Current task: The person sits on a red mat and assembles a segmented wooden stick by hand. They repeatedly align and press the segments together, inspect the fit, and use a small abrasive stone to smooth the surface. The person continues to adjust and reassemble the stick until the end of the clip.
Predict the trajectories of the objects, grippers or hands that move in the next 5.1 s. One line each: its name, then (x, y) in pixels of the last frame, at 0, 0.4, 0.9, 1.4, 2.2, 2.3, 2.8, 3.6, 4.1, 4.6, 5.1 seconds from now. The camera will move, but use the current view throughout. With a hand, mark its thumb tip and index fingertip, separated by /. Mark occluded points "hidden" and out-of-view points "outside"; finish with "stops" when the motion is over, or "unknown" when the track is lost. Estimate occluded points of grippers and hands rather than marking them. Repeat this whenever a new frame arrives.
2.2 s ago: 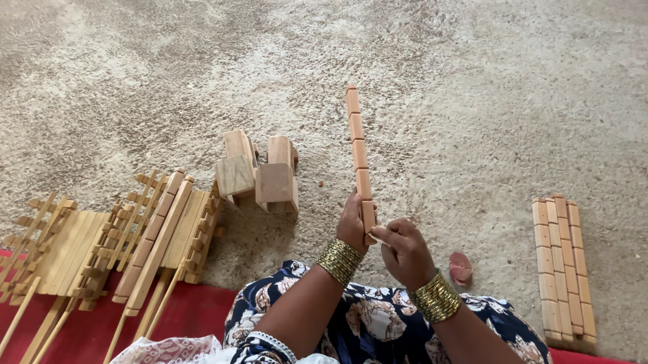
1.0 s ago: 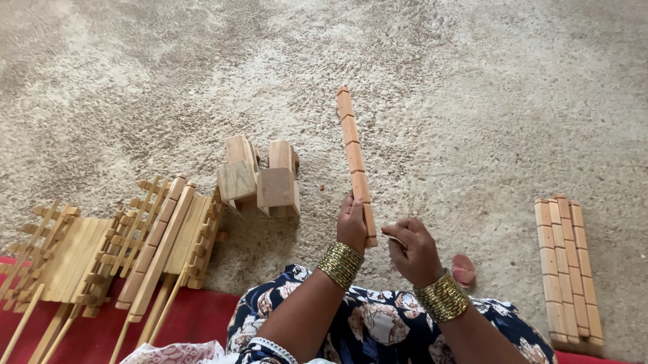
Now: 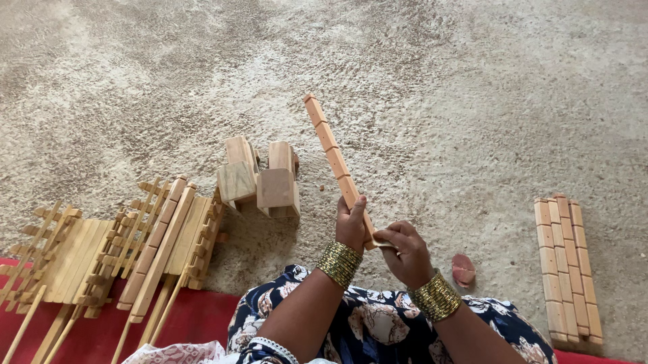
notched wooden stick: (341, 172) (344, 174) (362, 180) (356, 171) (357, 169) (368, 174) (378, 181) (405, 200) (401, 209) (401, 206) (394, 208)
small folded sandpaper piece: (383, 244) (378, 245) (401, 231) (381, 242) (391, 234) (396, 229) (392, 229) (413, 224) (410, 222) (411, 217) hidden
left hand: (361, 198)/(360, 196) (362, 196)/(363, 195) (371, 204)/(369, 194) (356, 198)/(356, 187) (354, 199)/(353, 184) (361, 208)/(359, 195) (373, 208)/(375, 193) (401, 252)/(393, 214) (402, 250)/(395, 217) (399, 249)/(392, 214) (391, 232)/(397, 212)
right hand: (382, 242)/(377, 235) (379, 246)/(374, 236) (402, 232)/(397, 224) (379, 245)/(371, 236) (388, 234)/(383, 228) (393, 230)/(388, 223) (395, 231)/(389, 220) (413, 218)/(410, 211) (408, 222)/(404, 210) (407, 219)/(404, 210) (395, 232)/(384, 213)

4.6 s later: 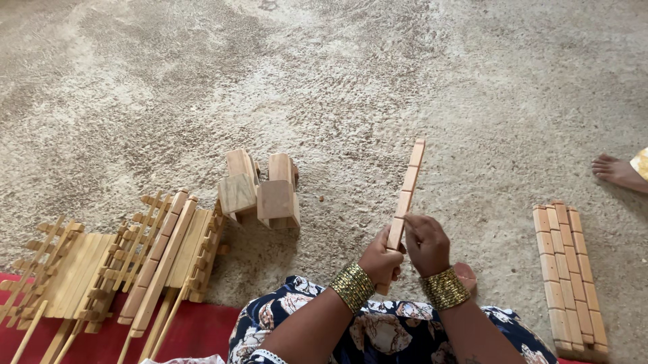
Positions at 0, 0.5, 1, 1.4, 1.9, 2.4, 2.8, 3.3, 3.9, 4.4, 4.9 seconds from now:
notched wooden stick: (401, 215) (393, 218) (425, 246) (410, 225) (469, 253) (411, 211) (424, 238) (475, 271) (425, 224) (359, 202) (333, 192)
small folded sandpaper piece: (411, 226) hidden hidden hidden hidden hidden hidden hidden hidden hidden (375, 257)
left hand: (400, 258)/(392, 224) (391, 242)/(397, 221) (417, 288)/(419, 245) (406, 272)/(402, 240) (425, 294)/(431, 270) (394, 239)/(398, 237) (426, 274)/(425, 266) (431, 323)/(446, 317) (406, 247)/(412, 260) (369, 218)/(378, 224) (323, 198)/(346, 200)
right hand: (407, 229)/(404, 219) (396, 242)/(384, 223) (446, 206)/(443, 190) (404, 232)/(399, 215) (524, 212)/(537, 201) (400, 229)/(420, 212) (429, 222)/(446, 209) (539, 216)/(531, 219) (425, 219)/(417, 222) (374, 247)/(384, 224) (362, 267)/(361, 260)

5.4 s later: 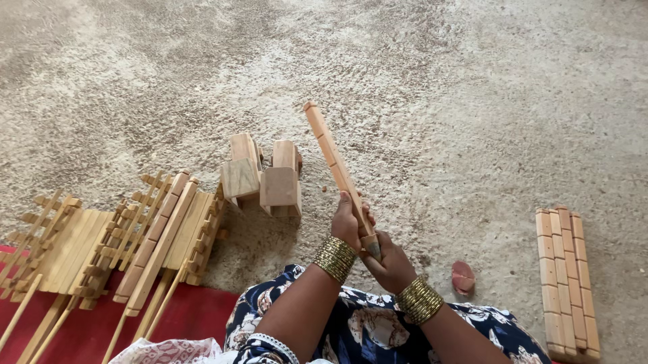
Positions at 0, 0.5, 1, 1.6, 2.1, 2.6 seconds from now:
notched wooden stick: (342, 180) (357, 200) (401, 232) (399, 228) (440, 268) (412, 240)
small folded sandpaper piece: (371, 246) (384, 231) (413, 229) hidden hidden hidden
left hand: (342, 192)/(360, 196) (356, 201)/(370, 204) (412, 244)/(407, 243) (394, 227)/(406, 238) (437, 286)/(438, 281) (416, 254)/(412, 256)
right hand: (364, 254)/(371, 238) (390, 232)/(383, 225) (414, 220)/(416, 215) (393, 230)/(401, 207) (497, 207)/(501, 195) (417, 221)/(416, 208)

